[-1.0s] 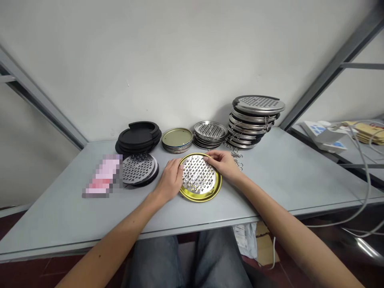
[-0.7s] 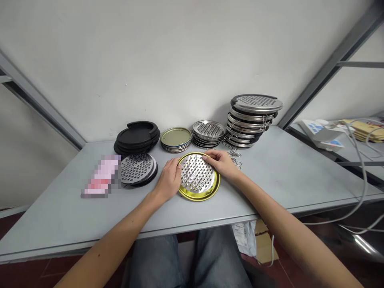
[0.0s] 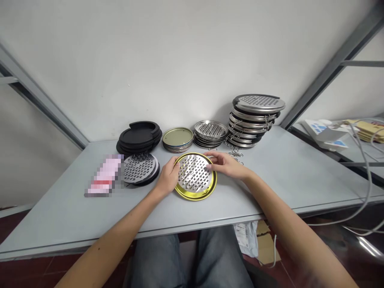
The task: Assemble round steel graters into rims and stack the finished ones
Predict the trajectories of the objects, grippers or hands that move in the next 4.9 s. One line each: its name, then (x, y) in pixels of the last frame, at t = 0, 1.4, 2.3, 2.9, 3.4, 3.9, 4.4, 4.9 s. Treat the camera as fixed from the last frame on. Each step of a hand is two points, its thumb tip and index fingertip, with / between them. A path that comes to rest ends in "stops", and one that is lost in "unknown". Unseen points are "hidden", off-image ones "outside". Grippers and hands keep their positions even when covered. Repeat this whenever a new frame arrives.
left hand: (180, 163)/(184, 161) (181, 167)/(187, 157) (183, 164)/(187, 156) (187, 172)/(190, 156) (186, 168)/(190, 157) (188, 172)/(192, 158) (185, 170)/(188, 154) (184, 169)/(188, 161)
right hand: (206, 167)/(199, 157) (206, 164)/(201, 157) (206, 163)/(201, 155) (206, 161)/(203, 155) (206, 161)/(203, 155) (206, 160)/(203, 157) stops

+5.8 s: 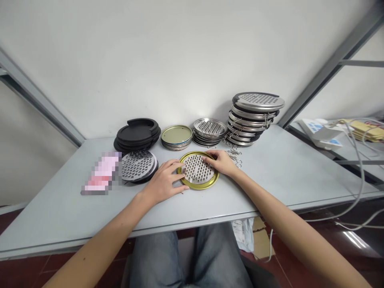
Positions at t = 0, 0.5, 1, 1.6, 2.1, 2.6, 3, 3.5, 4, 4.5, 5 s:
left hand: (187, 187)/(187, 178) (187, 187)/(187, 178) (187, 187)/(186, 178) (188, 187)/(187, 178) (188, 187)/(188, 179) (188, 187)/(188, 179) (187, 187)/(188, 180) (190, 192)/(186, 172) (189, 193)/(185, 154) (190, 193)/(188, 155) (192, 194)/(190, 155)
right hand: (202, 157)/(201, 158) (206, 164)/(203, 155) (209, 174)/(201, 158) (208, 170)/(201, 159) (210, 172)/(199, 157) (206, 161)/(201, 156) (209, 163)/(200, 156) (210, 162)/(203, 149) (210, 159)/(205, 144) (207, 153)/(206, 150) (208, 155)/(203, 147)

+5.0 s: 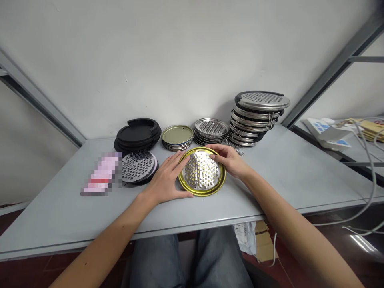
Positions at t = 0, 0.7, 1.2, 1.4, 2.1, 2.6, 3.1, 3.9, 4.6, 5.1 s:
left hand: (193, 196)/(191, 156) (191, 194)/(192, 156) (192, 194)/(193, 154) (194, 180)/(184, 147) (194, 158)/(195, 157) (193, 156)/(191, 158) (193, 156)/(191, 159) (191, 156)/(191, 161) (191, 153)/(190, 159) (188, 151)/(189, 159)
right hand: (210, 156)/(204, 148) (209, 155)/(202, 146) (208, 155)/(203, 145) (209, 154)/(205, 144) (206, 156)/(201, 148) (200, 155)/(197, 148) (202, 156)/(198, 148) (201, 155)/(197, 152) (198, 155)/(193, 156) (203, 149)/(200, 150)

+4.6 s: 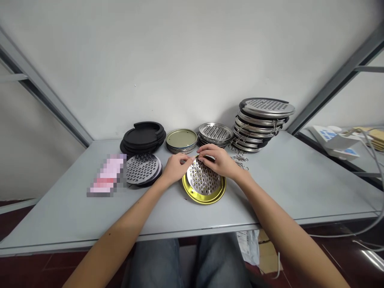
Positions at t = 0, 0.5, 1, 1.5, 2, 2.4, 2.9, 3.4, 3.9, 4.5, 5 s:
gold round metal rim tray: (203, 181) (203, 180) (200, 178) (199, 182) (201, 187) (202, 188) (200, 189) stops
perforated steel grater disc: (203, 176) (207, 171) (232, 164) (231, 171) stops
left hand: (195, 157)/(194, 163) (192, 155)/(193, 163) (187, 156)/(189, 164) (188, 158)/(190, 162) (190, 162)/(192, 167) (191, 165)/(192, 170) (190, 165)/(191, 170) stops
right hand: (202, 159)/(197, 160) (207, 154)/(204, 154) (227, 148)/(225, 150) (217, 150)/(214, 149) (198, 168)/(197, 164) (196, 168)/(197, 165) (194, 169)/(197, 166) (198, 168)/(196, 164) (197, 170)/(195, 167) (196, 170)/(199, 171) (197, 170)/(200, 171)

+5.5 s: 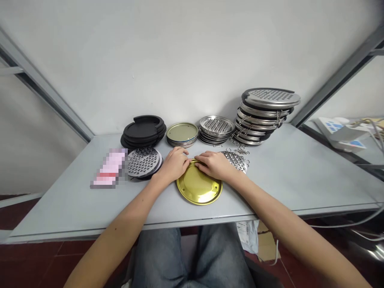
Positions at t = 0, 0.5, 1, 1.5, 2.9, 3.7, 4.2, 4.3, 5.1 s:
right hand: (197, 164)/(197, 163) (195, 163)/(197, 161) (195, 164)/(198, 162) (202, 160)/(199, 160) (198, 164)/(196, 162) (196, 164)/(197, 161) (196, 164)/(198, 162) (196, 164)/(199, 162) (204, 154)/(202, 152)

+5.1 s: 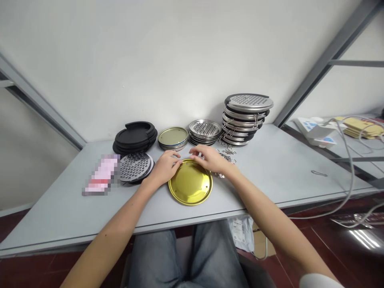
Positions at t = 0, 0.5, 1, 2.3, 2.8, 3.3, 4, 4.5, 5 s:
gold round metal rim tray: (190, 182) (181, 165) (173, 157) (186, 176) (188, 169) stops
perforated steel grater disc: (220, 166) (220, 166) (220, 166) (218, 165) (215, 153) (195, 155) (189, 166) stops
left hand: (181, 160)/(183, 164) (167, 145)/(170, 147) (156, 141)/(158, 144) (184, 173)/(181, 156) (182, 189)/(184, 157) (186, 187)/(181, 152) (185, 182)/(181, 153) (186, 179)/(180, 153) (186, 183)/(180, 155)
right hand: (192, 156)/(191, 155) (216, 143)/(214, 146) (216, 145)/(214, 147) (216, 153)/(215, 155) (219, 141)/(218, 144) (199, 142)/(200, 145) (191, 153)/(190, 156) (189, 154)/(188, 157) (191, 156)/(189, 159)

